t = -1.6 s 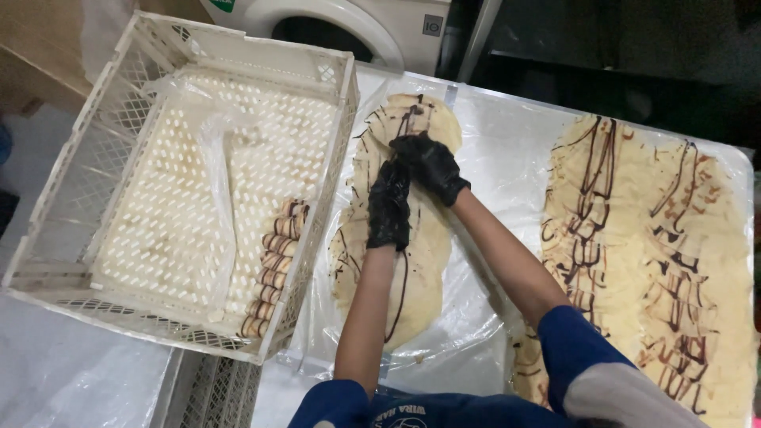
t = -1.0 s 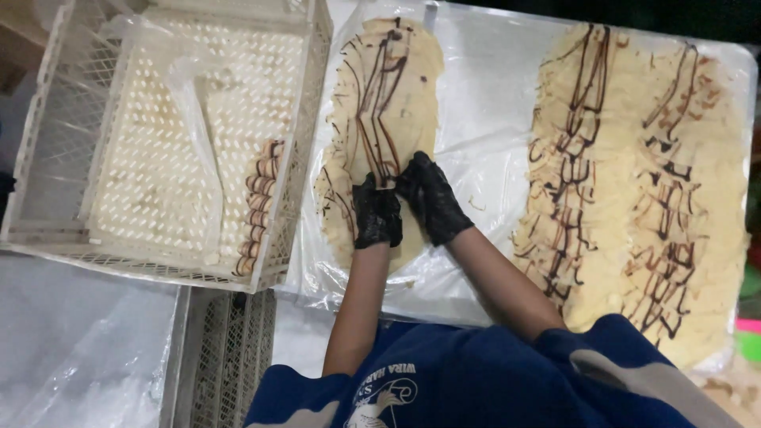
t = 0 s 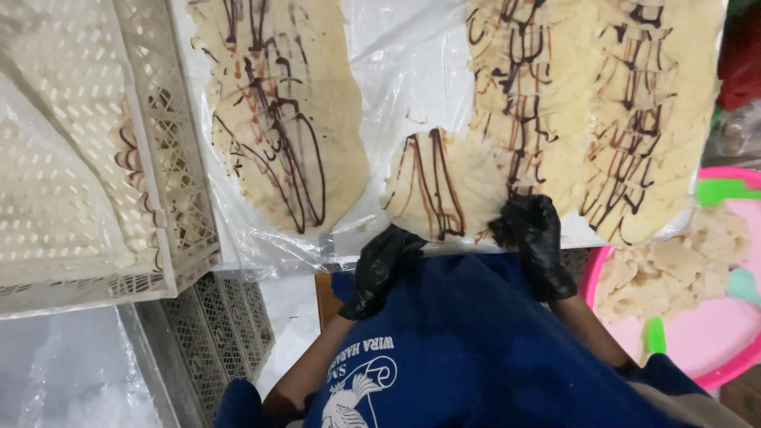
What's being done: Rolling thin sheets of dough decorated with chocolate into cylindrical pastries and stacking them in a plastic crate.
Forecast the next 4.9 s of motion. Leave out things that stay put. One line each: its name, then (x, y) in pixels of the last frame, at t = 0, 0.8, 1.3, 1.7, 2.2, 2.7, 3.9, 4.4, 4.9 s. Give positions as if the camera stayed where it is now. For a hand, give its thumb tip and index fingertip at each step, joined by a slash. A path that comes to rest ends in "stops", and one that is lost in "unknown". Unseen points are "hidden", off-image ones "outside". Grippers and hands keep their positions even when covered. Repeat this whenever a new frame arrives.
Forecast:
thin chocolate-striped dough sheet: (291, 163) (291, 163) (291, 163) (286, 169) (285, 173) (288, 179) (331, 235) (403, 203) (431, 172)
left hand: (370, 257)/(376, 247) (280, 148)/(261, 123) (277, 154)/(247, 138) (268, 151)/(243, 139) (259, 148)/(242, 135) (250, 162)/(240, 151) (320, 274)/(315, 262) (353, 234)/(350, 223) (419, 243)/(418, 231)
right hand: (508, 211)/(523, 201) (289, 164)/(273, 124) (289, 141)/(293, 116) (297, 137)/(287, 108) (282, 149)/(271, 131) (283, 161)/(273, 152) (352, 205)/(369, 192) (474, 163)/(495, 147) (497, 187)/(506, 179)

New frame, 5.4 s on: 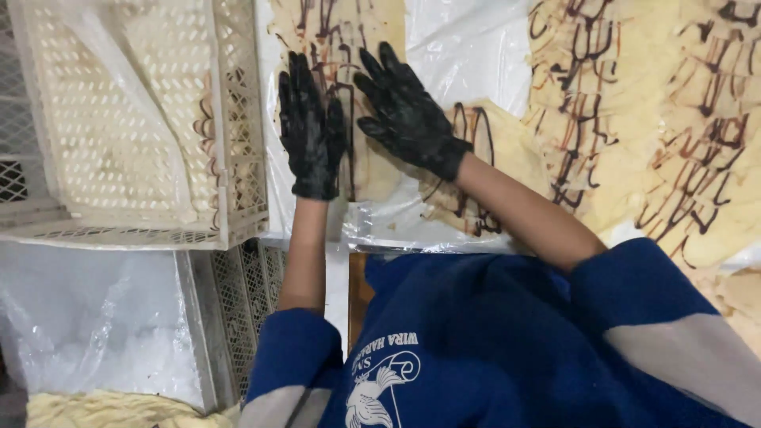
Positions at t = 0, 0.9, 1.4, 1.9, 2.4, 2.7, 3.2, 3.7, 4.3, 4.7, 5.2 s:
thin chocolate-striped dough sheet: (351, 143) (345, 135) (342, 135) (341, 136) (340, 162) (351, 186) (365, 203) (374, 215) (479, 131) stops
left hand: (338, 106)/(308, 75) (321, 109)/(296, 91) (316, 103)/(309, 96) (305, 115)/(305, 99) (320, 188)/(313, 168) (321, 207)/(329, 211) (339, 236)/(331, 228) (341, 254)/(319, 240) (432, 171)/(411, 151) (385, 163)/(368, 142) (340, 94)/(318, 66)
right hand: (359, 125)/(356, 80) (341, 99)/(338, 78) (336, 106)/(328, 78) (331, 111)/(322, 95) (358, 201)/(345, 184) (409, 237)/(393, 223) (403, 189)/(416, 191) (427, 195)/(441, 194) (544, 143)/(559, 122) (516, 129)/(528, 105) (353, 112)/(347, 76)

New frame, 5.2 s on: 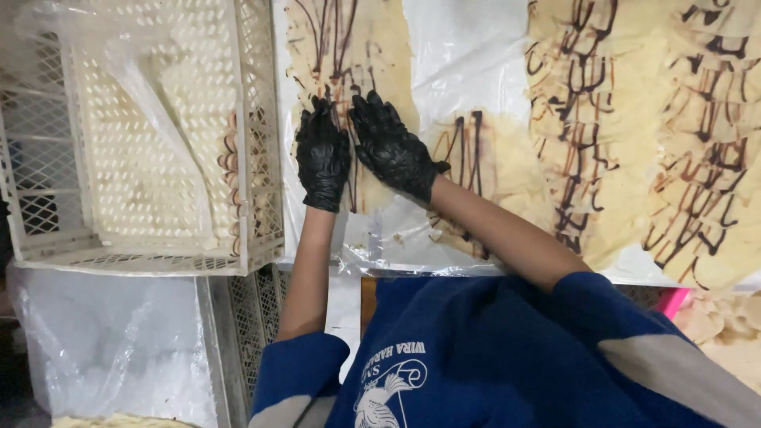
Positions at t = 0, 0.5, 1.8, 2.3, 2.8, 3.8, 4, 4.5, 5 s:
thin chocolate-striped dough sheet: (354, 155) (346, 146) (344, 155) (350, 200) (405, 205) (471, 139) stops
left hand: (346, 128)/(325, 104) (337, 115)/(321, 98) (315, 164)/(310, 152) (325, 233)/(320, 210) (353, 233)/(331, 231) (367, 154)/(349, 134) (345, 150)/(332, 125) (300, 141)/(290, 119) (339, 112)/(321, 86)
right hand: (357, 144)/(350, 113) (339, 117)/(349, 92) (334, 179)/(328, 167) (369, 182)/(367, 202) (458, 197)/(481, 188) (464, 159)/(478, 136) (358, 190)/(358, 138) (346, 161)/(345, 131) (353, 110)/(350, 81)

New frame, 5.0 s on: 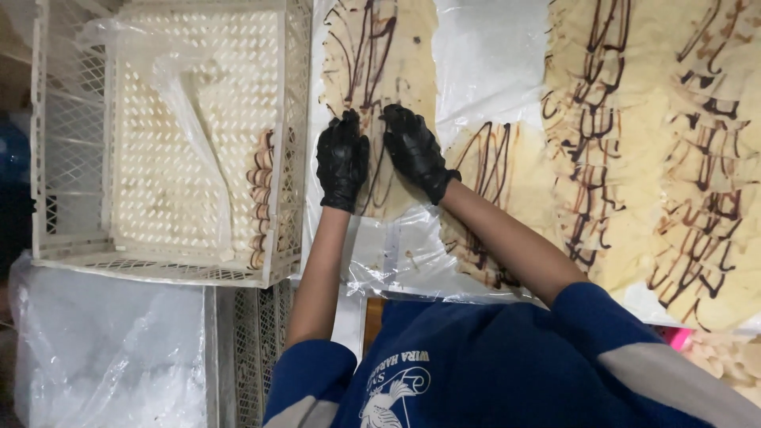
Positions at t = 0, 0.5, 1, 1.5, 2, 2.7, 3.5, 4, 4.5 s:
thin chocolate-striped dough sheet: (378, 164) (376, 162) (378, 171) (375, 200) (405, 211) (492, 150) (486, 147) stops
left hand: (369, 136)/(354, 111) (364, 127)/(358, 114) (326, 180)/(342, 161) (351, 208)/(352, 204) (399, 258)/(367, 228) (467, 210)/(442, 183) (346, 179)/(330, 152) (335, 176)/(323, 149) (349, 171)/(342, 146)
right hand: (383, 135)/(383, 108) (379, 129)/(380, 117) (375, 193)/(368, 180) (404, 212)/(395, 213) (464, 181)/(490, 191) (536, 171)/(551, 173) (373, 112)/(366, 81) (360, 42)/outside (368, 31)/(363, 19)

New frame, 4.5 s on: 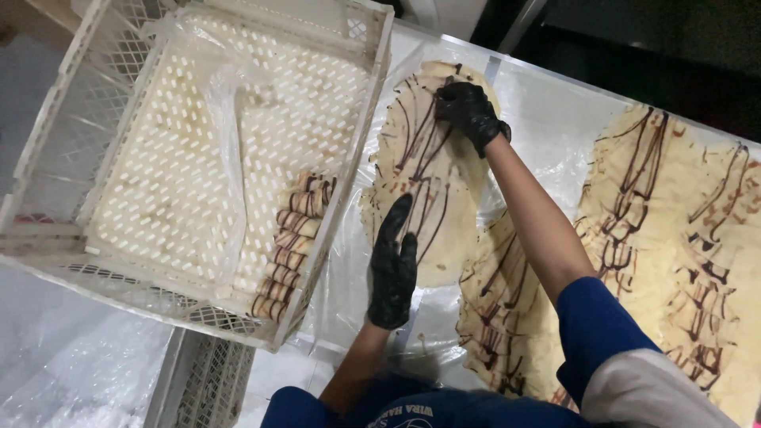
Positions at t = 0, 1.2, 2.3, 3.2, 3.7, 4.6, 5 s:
thin chocolate-striped dough sheet: (434, 125) (425, 215) (494, 240) (542, 247) stops
thin chocolate-striped dough sheet: hidden hidden (475, 252) (475, 252) (475, 252) (467, 262) (447, 279)
left hand: (399, 246)/(398, 219) (417, 220)/(401, 208) (474, 251)/(461, 230) (449, 291)/(461, 265) (422, 212)/(420, 180) (409, 207)/(419, 196) (384, 255)/(393, 245)
right hand: (436, 109)/(433, 96) (477, 211)/(477, 219) (572, 267)/(561, 247) (585, 263)/(594, 258) (437, 225)/(450, 189) (444, 213)/(439, 201) (431, 279)/(424, 264)

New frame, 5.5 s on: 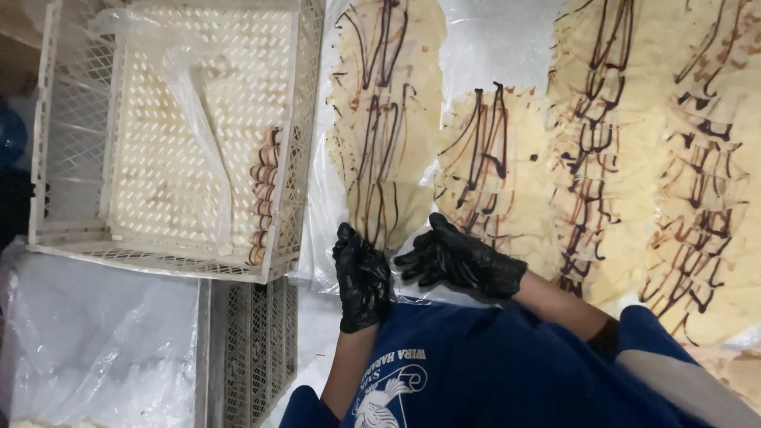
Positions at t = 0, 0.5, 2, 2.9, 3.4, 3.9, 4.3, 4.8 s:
thin chocolate-striped dough sheet: (383, 214) (400, 221) (420, 190) (427, 195) (501, 97) (493, 120) stops
left hand: (359, 233)/(351, 222) (379, 253)/(352, 235) (386, 210)/(368, 199) (387, 200)/(367, 192) (459, 130)/(443, 114) (405, 149)/(388, 126) (377, 119)/(355, 85) (367, 115)/(347, 87)
right hand: (432, 231)/(411, 231) (433, 236)/(441, 235) (456, 194)/(448, 182) (483, 173)/(506, 152) (565, 106)/(590, 85) (523, 157)/(510, 142) (413, 122)/(413, 96) (388, 129)/(392, 98)

